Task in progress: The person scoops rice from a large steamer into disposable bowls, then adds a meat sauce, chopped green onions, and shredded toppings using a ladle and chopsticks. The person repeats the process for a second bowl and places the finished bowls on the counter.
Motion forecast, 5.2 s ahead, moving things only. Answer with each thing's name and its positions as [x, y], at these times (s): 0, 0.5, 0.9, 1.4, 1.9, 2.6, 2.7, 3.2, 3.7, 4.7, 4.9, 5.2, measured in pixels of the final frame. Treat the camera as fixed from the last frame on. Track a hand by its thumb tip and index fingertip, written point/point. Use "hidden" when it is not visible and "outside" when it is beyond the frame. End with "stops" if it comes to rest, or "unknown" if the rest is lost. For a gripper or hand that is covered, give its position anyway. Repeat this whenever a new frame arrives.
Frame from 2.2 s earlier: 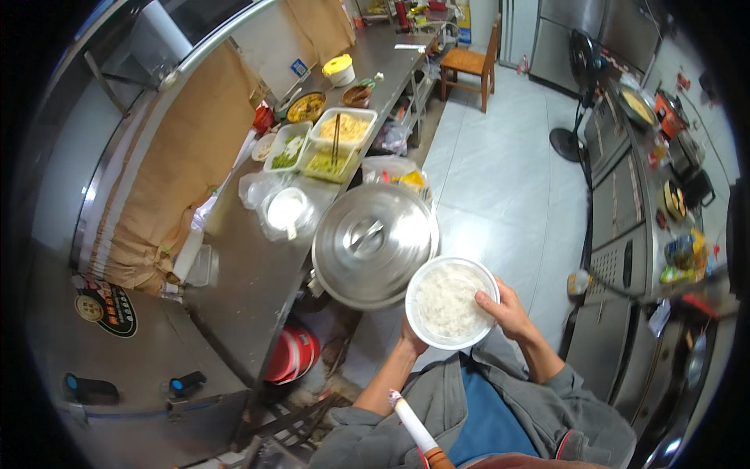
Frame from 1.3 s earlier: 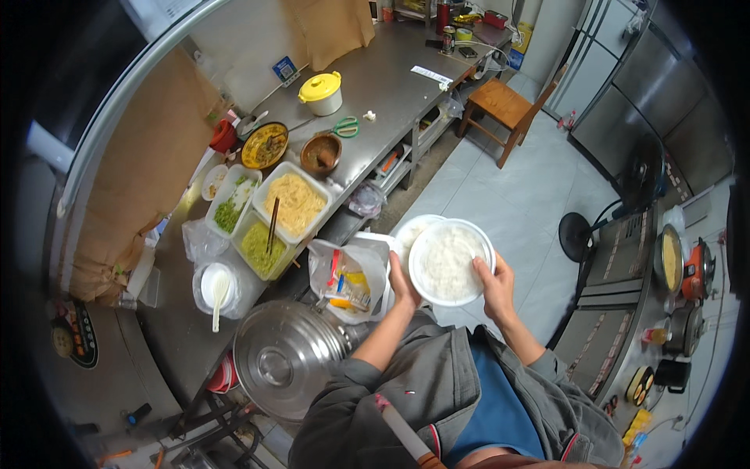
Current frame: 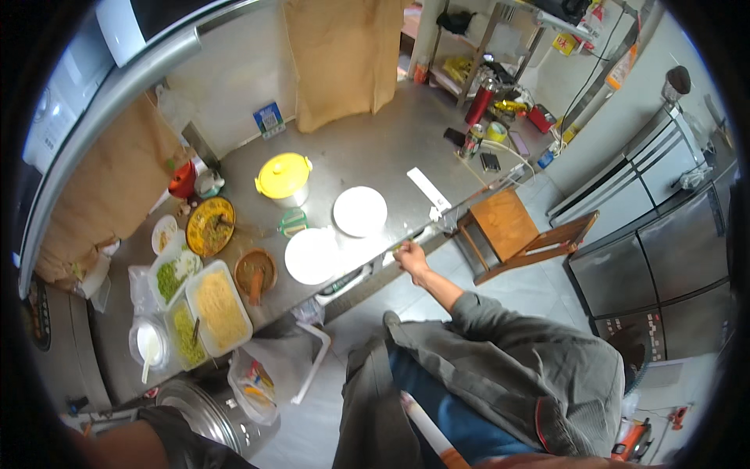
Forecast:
curled white paper receipt: hidden hidden hidden hidden [530, 23] [527, 21] [528, 22] [533, 27] [535, 33] [538, 37] [535, 34] hidden
left hand: [224, 449]/[184, 433] [253, 426]/[204, 446] [305, 255]/[295, 239] [490, 77]/[477, 65] [529, 45]/[515, 26] [534, 36]/[524, 16] [534, 35]/[525, 16] [541, 40]/[531, 22] [543, 49]/[536, 36] [545, 55]/[540, 49] [544, 52]/[536, 41] [526, 63]/[509, 48]
right hand: [395, 256]/[396, 253] [391, 276]/[392, 274] [428, 233]/[429, 229] [541, 77]/[527, 70] [562, 43]/[550, 31] [573, 50]/[562, 41] [572, 49]/[563, 41] [566, 47]/[562, 43] [566, 47]/[561, 43] [567, 48]/[562, 44] [567, 49]/[561, 44] [554, 72]/[544, 63]

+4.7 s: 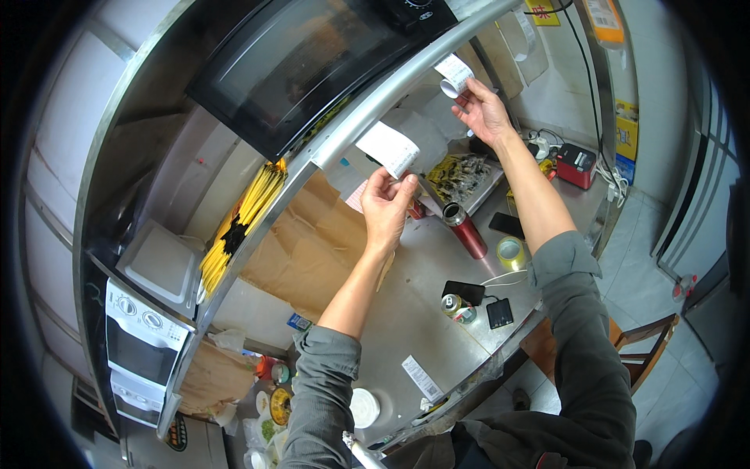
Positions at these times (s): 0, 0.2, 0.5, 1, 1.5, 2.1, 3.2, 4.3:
white disposable rice bowl: [332, 438] [332, 438] [332, 438] [332, 438] [341, 431] outside hidden hidden
clear round plastic lid: [332, 438] [332, 438] [332, 438] [332, 438] [343, 430] outside [327, 431] [338, 437]
left hand: [412, 178]/[405, 168] [409, 171]/[393, 156] [397, 221]/[378, 204] [348, 457]/[346, 452] [336, 442]/[343, 438] outside/[343, 463] unknown
right hand: [469, 78]/[461, 77] [473, 79]/[464, 77] [481, 149]/[466, 140] [365, 407]/[364, 405] [338, 412]/[346, 410] [327, 454]/[334, 455] [332, 439]/[332, 436] [290, 414]/[288, 400]

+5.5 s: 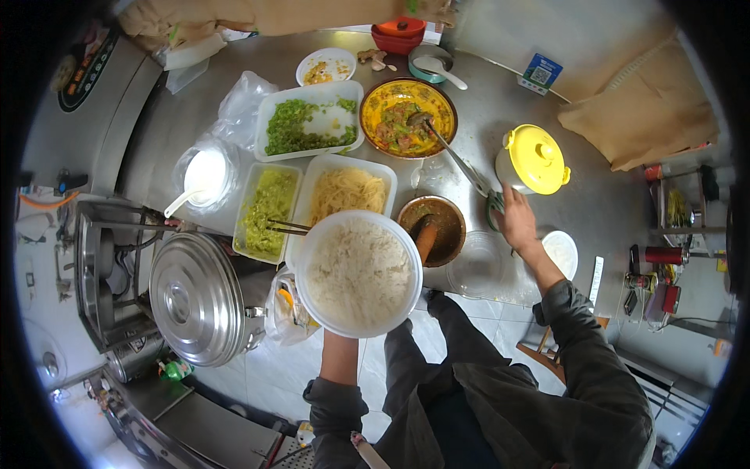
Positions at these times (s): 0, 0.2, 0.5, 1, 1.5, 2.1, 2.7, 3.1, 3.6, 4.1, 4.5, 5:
white disposable rice bowl: [359, 273] [369, 251] [364, 204] [376, 205] [371, 208] [387, 213] [381, 197] [386, 177] [398, 183] [394, 195] [356, 307] hidden
long metal ladle: [451, 152] [448, 141] [443, 126] [430, 133] [434, 127] [438, 120] [442, 129] [470, 113] [463, 179] [471, 129] [332, 127] [309, 135]
left hand: [309, 270]/[335, 242] [317, 240]/[346, 219] [311, 223]/[340, 203] [328, 212]/[358, 186] [333, 225]/[361, 203] [340, 222]/[365, 194] [338, 204]/[362, 177] [345, 184]/[365, 150] [348, 179]/[378, 154] [339, 197]/[367, 168] [308, 317]/[324, 280] unknown
right hand: [496, 211]/[501, 183] [465, 195]/[455, 178] [459, 153]/[451, 139] [446, 161]/[439, 149] [437, 144]/[439, 145] [450, 132]/[445, 125] [474, 124]/[465, 126] [517, 119]/[504, 118] [518, 226]/[508, 208] [553, 155]/[530, 143] [340, 121]/[340, 122] [315, 131]/[320, 136]

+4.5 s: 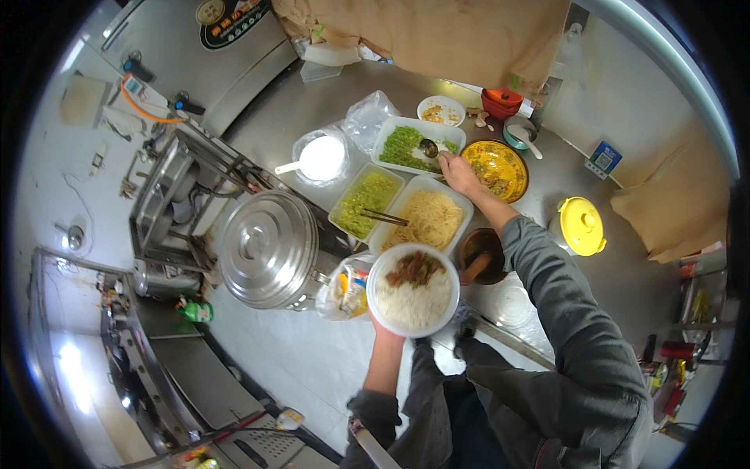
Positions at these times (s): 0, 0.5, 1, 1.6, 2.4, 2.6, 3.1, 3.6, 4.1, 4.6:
white disposable rice bowl: [412, 290] hidden hidden hidden hidden hidden hidden hidden [419, 244] [453, 223]
long metal ladle: [439, 157] [419, 157] [434, 157] [515, 189] [507, 178] [501, 195] [511, 189] [513, 184] [516, 191] [524, 192]
right hand: [447, 154]/[445, 156] [426, 155]/[427, 161] [455, 154]/[447, 156] [527, 205]/[526, 194] [520, 191]/[517, 184] [512, 213]/[507, 201] [521, 204]/[516, 193] [516, 196]/[516, 189] [541, 195]/[534, 194] [553, 201]/[545, 199]

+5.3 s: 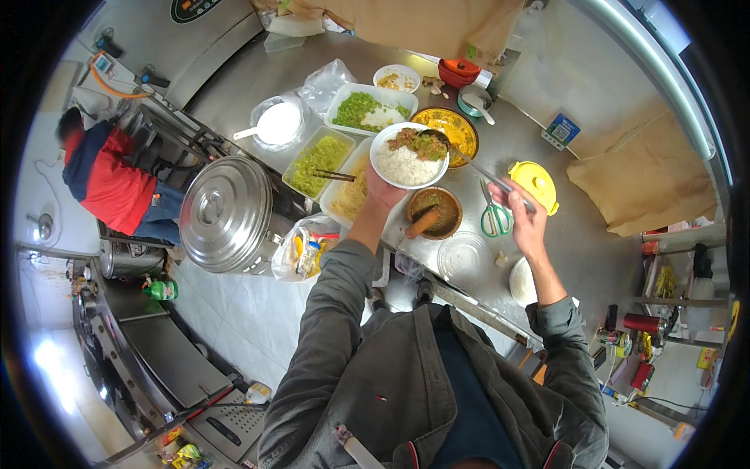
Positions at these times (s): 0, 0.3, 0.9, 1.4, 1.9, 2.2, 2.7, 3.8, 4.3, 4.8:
white disposable rice bowl: [409, 156] [405, 161] [403, 171] [396, 168] [397, 163] [399, 165] [396, 171] [367, 213] [382, 187] [385, 182]
long metal ladle: [471, 165] [467, 164] [459, 175] [459, 177] [469, 196] [470, 199] [476, 182] [471, 144] [484, 130] [423, 180]
left hand: [395, 159]/[401, 135] [371, 152]/[397, 137] [371, 155]/[396, 146] [365, 154]/[389, 143] [367, 154]/[389, 141] [377, 159]/[392, 143] [361, 168]/[380, 153] [331, 211]/[352, 196] [350, 180]/[372, 167] [353, 172]/[378, 157]
right hand: [515, 191]/[504, 179] [501, 219]/[496, 202] [490, 224]/[484, 207] [482, 230]/[476, 213] [497, 251]/[493, 236] [499, 252]/[495, 236] [511, 220]/[503, 202] [495, 150]/[489, 150] [529, 152]/[519, 148] [480, 227]/[472, 211]

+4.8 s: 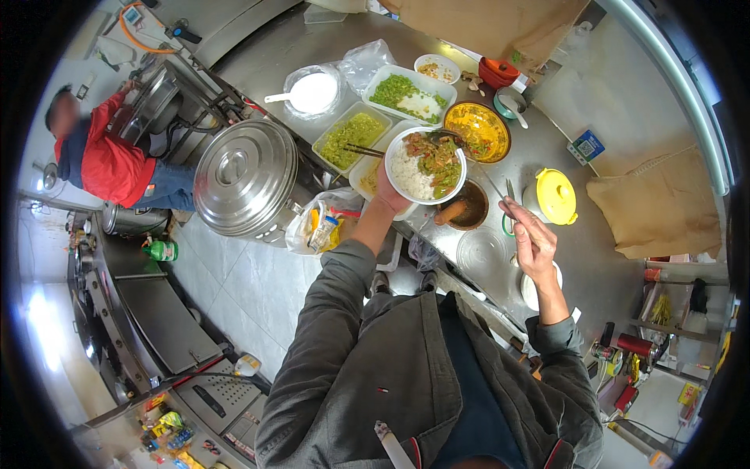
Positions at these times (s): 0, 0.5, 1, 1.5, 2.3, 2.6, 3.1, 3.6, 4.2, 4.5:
white disposable rice bowl: [425, 165] [417, 163] [406, 177] [356, 193] [226, 224] [199, 231] [199, 230] [214, 191] [225, 184] [248, 185]
long metal ladle: [478, 168] [477, 184] [512, 139] [502, 148] [489, 158] stops
lit cigarette: [395, 448] [395, 448] [395, 448] [395, 448] [347, 406] [271, 356] [330, 207] [285, 202] [180, 346] [178, 331]
left hand: [396, 150]/[422, 140] [389, 147]/[415, 136] [376, 168]/[398, 153] [332, 210]/[352, 190] [202, 235]/[211, 214] [177, 242]/[187, 223] [181, 243]/[191, 225] [191, 202]/[203, 180] [200, 192]/[216, 172] [221, 190]/[235, 170]
right hand: [517, 223]/[511, 206] [518, 247]/[512, 232] [540, 171]/[532, 163] [505, 164]/[495, 158] [346, 424]/[353, 391] [240, 310]/[238, 293] [320, 214]/[332, 197] [286, 198]/[290, 191] [150, 363]/[142, 331] [228, 271]/[242, 219]

